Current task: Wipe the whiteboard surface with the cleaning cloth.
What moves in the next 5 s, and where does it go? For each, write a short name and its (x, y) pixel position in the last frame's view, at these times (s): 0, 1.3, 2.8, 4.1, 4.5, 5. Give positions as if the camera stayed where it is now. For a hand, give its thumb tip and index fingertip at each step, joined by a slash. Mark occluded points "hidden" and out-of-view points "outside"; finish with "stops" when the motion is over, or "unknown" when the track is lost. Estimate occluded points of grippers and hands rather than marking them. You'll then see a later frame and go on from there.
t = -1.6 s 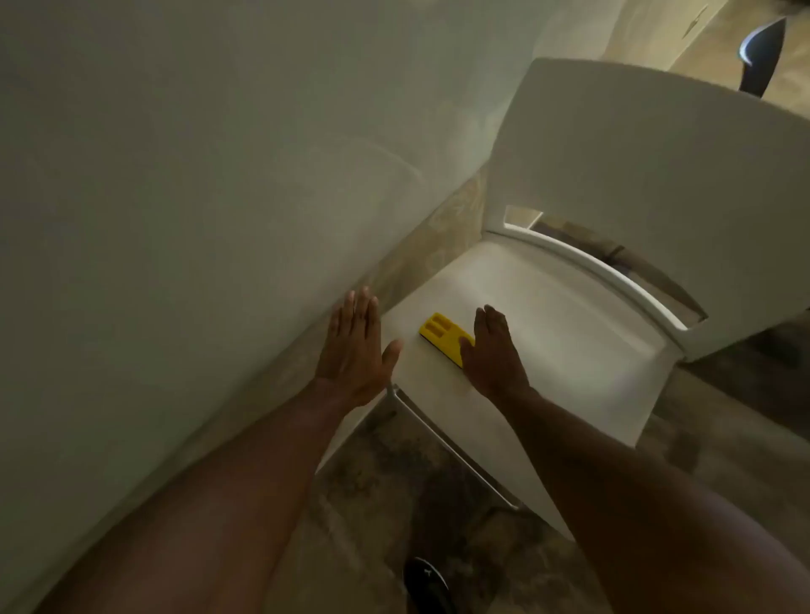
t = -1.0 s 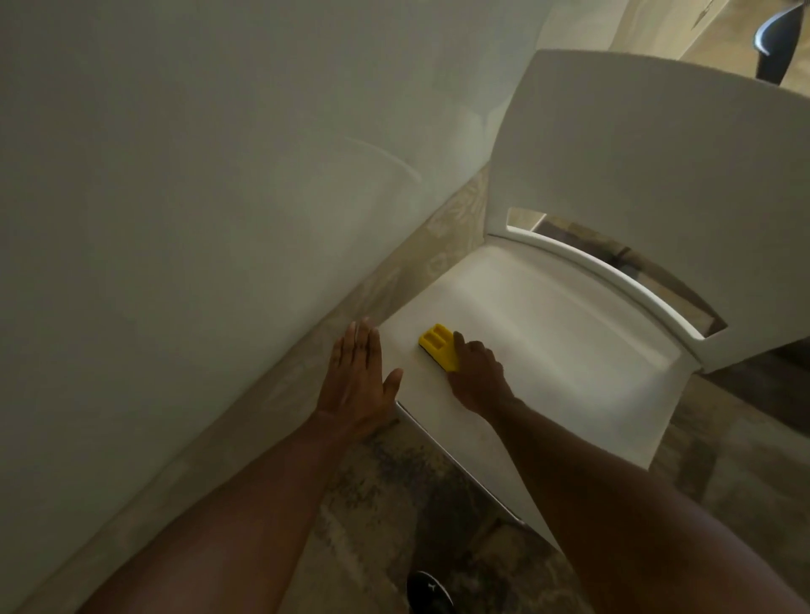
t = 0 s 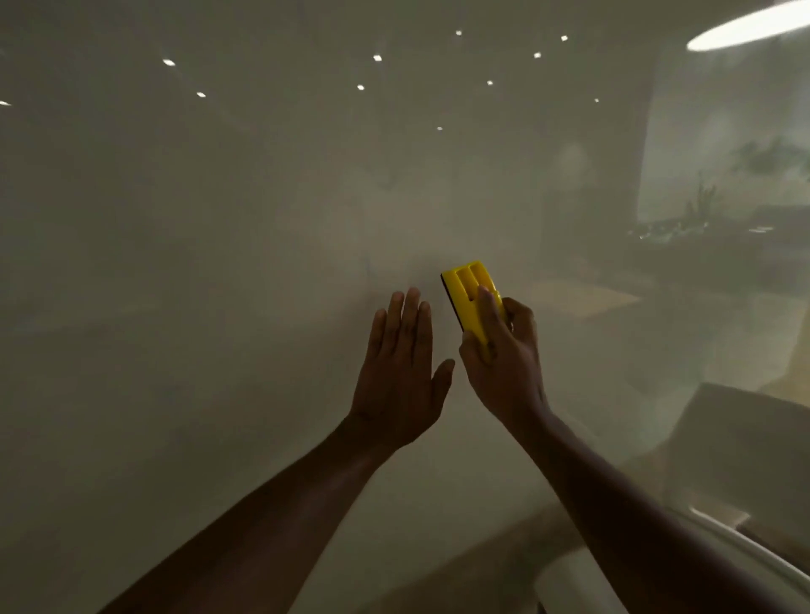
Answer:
yellow whiteboard eraser: (477, 308) outside outside outside outside outside
left hand: (449, 358)/(421, 305) outside outside outside outside outside
right hand: (470, 342)/(488, 289) outside outside outside outside outside

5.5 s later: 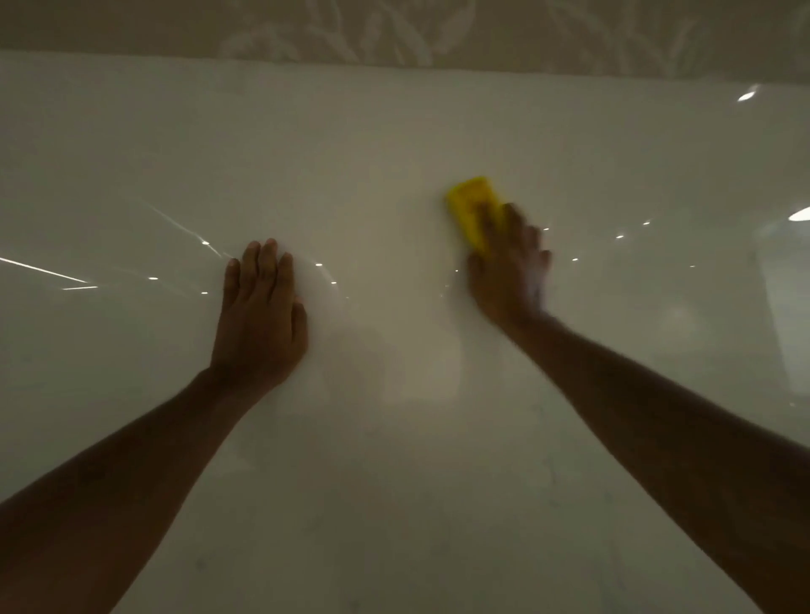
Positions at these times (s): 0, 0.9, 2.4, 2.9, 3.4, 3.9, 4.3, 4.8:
yellow whiteboard eraser: (482, 220) (555, 247) (485, 178) (418, 154) (170, 130) (204, 176) (220, 508) (314, 543)
left hand: (291, 301)/(280, 261) (367, 288)/(349, 251) (235, 309)/(212, 274) (95, 341)/(69, 303) (91, 375)/(58, 322) (89, 377)/(58, 323) (104, 377)/(83, 324) (209, 366)/(184, 313)
right hand: (478, 255)/(487, 203) (560, 283)/(559, 234) (475, 211)/(481, 164) (398, 183)/(414, 138) (188, 170)/(168, 117) (213, 217)/(198, 166) (254, 524)/(203, 511) (340, 564)/(299, 542)

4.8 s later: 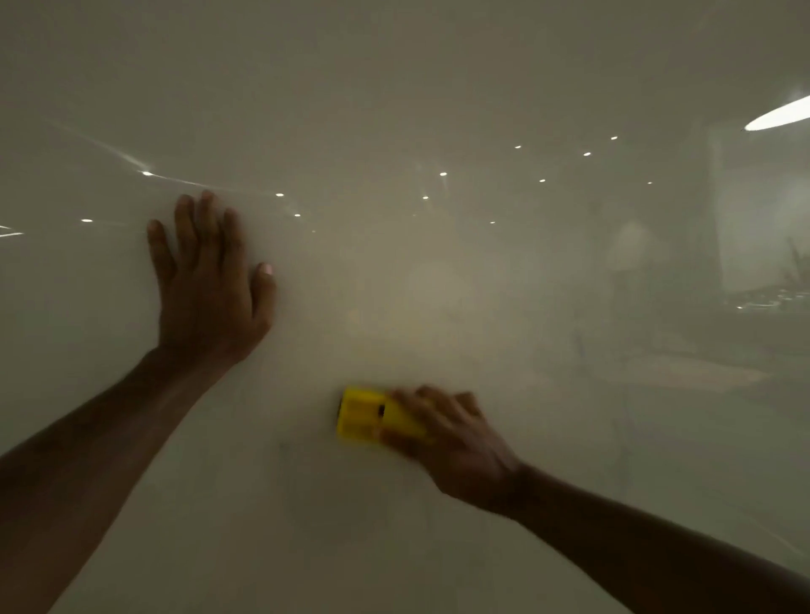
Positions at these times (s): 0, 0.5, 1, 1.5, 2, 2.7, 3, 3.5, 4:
yellow whiteboard eraser: (383, 419) (514, 313) (687, 305) (686, 251) (676, 223) (471, 234) (359, 437) (297, 601) (330, 462)
left hand: (257, 265)/(219, 210) (358, 257)/(335, 206) (417, 240)/(397, 189) (423, 236)/(400, 188) (421, 237)/(396, 190) (281, 296)/(254, 247) (205, 338)/(177, 285) (164, 372)/(135, 319) (199, 388)/(175, 339)
right hand: (405, 435)/(375, 417) (513, 349)/(512, 310) (661, 322)/(700, 296) (658, 275)/(693, 241) (648, 248)/(680, 213) (472, 281)/(466, 233) (393, 446)/(353, 440) (341, 597)/outside (352, 486)/(322, 467)

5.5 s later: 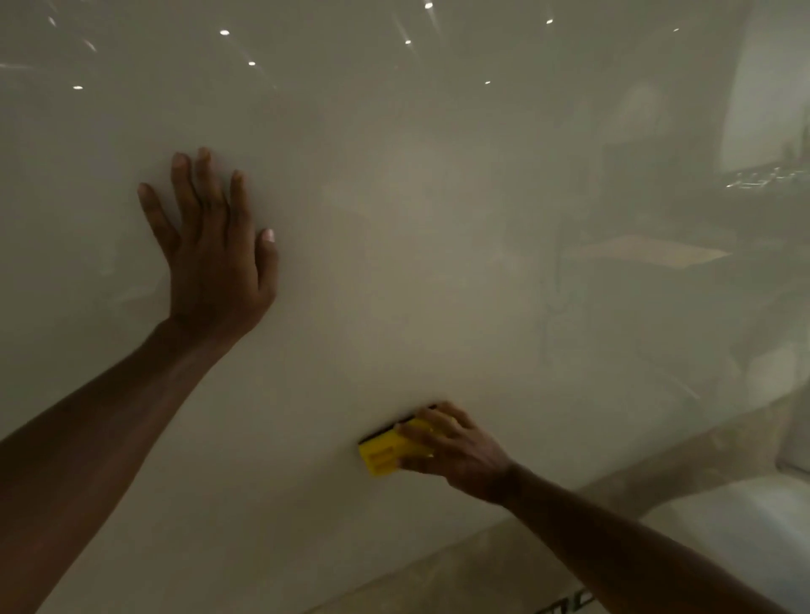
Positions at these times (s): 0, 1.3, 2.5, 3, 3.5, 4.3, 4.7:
yellow whiteboard eraser: (397, 446) (606, 298) (400, 385) (423, 382) (633, 287) outside outside
left hand: (255, 226)/(226, 176) (353, 218)/(335, 169) (265, 244)/(227, 193) (295, 220)/(261, 166) (284, 187)/(247, 132) (44, 123)/outside outside
right hand: (426, 445)/(394, 451) (602, 332)/(609, 305) (450, 399)/(401, 389) (476, 398)/(425, 389) (596, 304)/(637, 282) outside outside

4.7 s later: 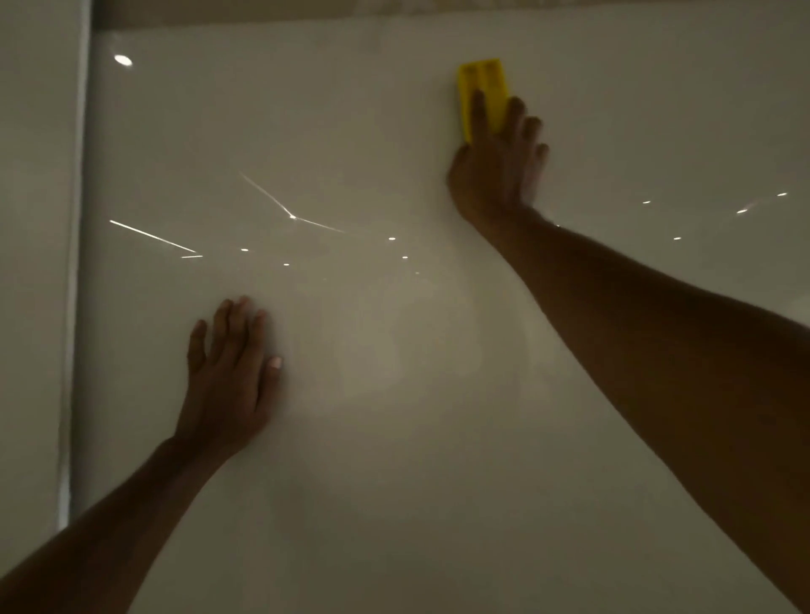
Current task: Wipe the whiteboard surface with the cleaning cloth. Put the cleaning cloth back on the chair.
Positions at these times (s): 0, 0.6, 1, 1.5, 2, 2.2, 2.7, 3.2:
yellow whiteboard eraser: (486, 104) (354, 203) (349, 482) (560, 389) outside outside outside outside
left hand: (270, 355)/(254, 314) (242, 375)/(220, 334) (245, 375)/(226, 335) (334, 401)/(314, 357) (557, 491)/(531, 435) (731, 613)/(689, 541) outside outside
right hand: (471, 155)/(482, 95) (393, 246)/(347, 200) (415, 499)/(351, 481) (578, 440)/(560, 391) outside outside outside outside

